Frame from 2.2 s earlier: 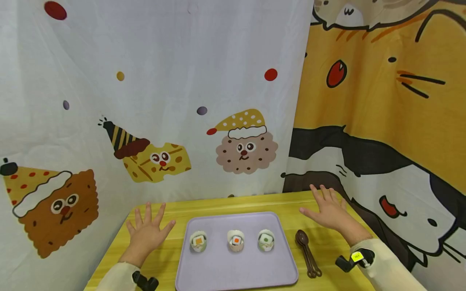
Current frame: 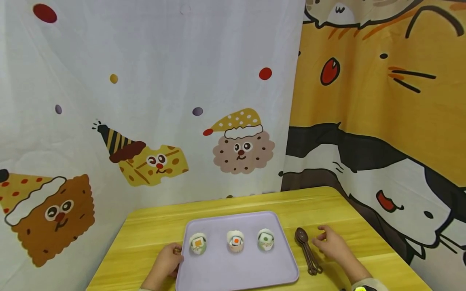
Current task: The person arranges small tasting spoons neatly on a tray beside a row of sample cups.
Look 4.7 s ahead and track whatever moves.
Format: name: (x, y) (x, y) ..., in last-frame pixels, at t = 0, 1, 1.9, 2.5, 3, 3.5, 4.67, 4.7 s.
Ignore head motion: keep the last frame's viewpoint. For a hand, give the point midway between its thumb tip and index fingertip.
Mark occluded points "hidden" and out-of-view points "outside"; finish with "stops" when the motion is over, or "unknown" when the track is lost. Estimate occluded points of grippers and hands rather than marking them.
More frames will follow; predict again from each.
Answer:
small brown spoon: (309, 248) (308, 248) (306, 239) (298, 236) (292, 237) (286, 238) (282, 243) (282, 243)
right hand: (317, 236) (310, 250) (307, 242) (299, 240) (293, 240) (288, 241) (284, 245) (284, 245)

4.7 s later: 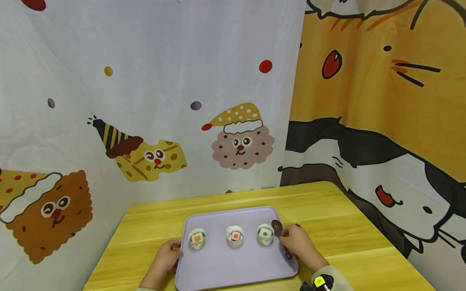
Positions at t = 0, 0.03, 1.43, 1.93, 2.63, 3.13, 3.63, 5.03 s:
small brown spoon: (305, 247) (305, 247) (305, 247) (305, 247) (305, 247) (305, 247) (304, 244) (292, 233)
right hand: (284, 240) (284, 240) (284, 242) (284, 241) (299, 231) (309, 238) (309, 249) (294, 237)

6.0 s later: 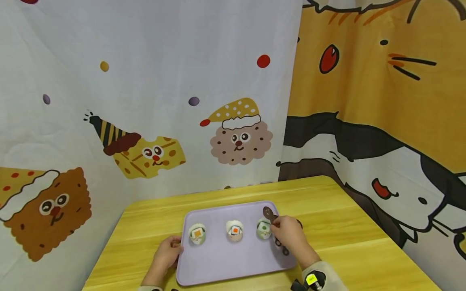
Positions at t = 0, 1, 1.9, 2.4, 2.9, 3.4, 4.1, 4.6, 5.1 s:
small brown spoon: (274, 225) (257, 228) (251, 235) (252, 237) stops
right hand: (274, 229) (257, 231) (253, 240) (254, 242) (254, 243) (254, 243) (254, 243) (259, 234) (291, 222)

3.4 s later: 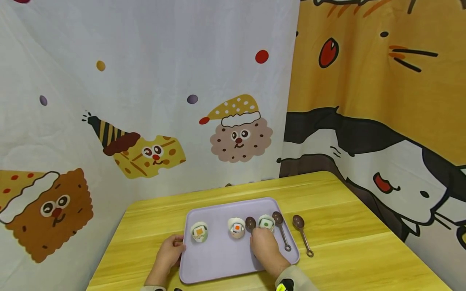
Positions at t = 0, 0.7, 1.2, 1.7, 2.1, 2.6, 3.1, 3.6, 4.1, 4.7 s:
small brown spoon: (304, 234) (304, 234) (304, 234) (304, 234) (304, 234) (304, 234) (302, 232) (293, 226) (277, 226) (260, 223)
right hand: (256, 240) (256, 240) (261, 231) (293, 219) (305, 228) (307, 237) (306, 236) (295, 229) (279, 228) (261, 226)

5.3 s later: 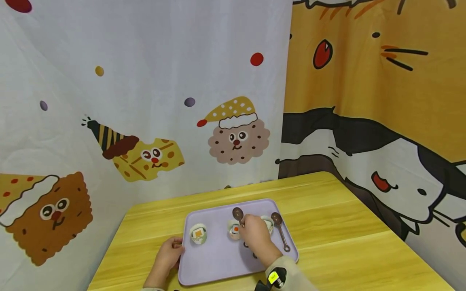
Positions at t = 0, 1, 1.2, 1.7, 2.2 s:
small brown spoon: (242, 226) (220, 233) (219, 238) (218, 242) (217, 241)
right hand: (243, 229) (222, 238) (221, 241) (219, 244) (217, 244)

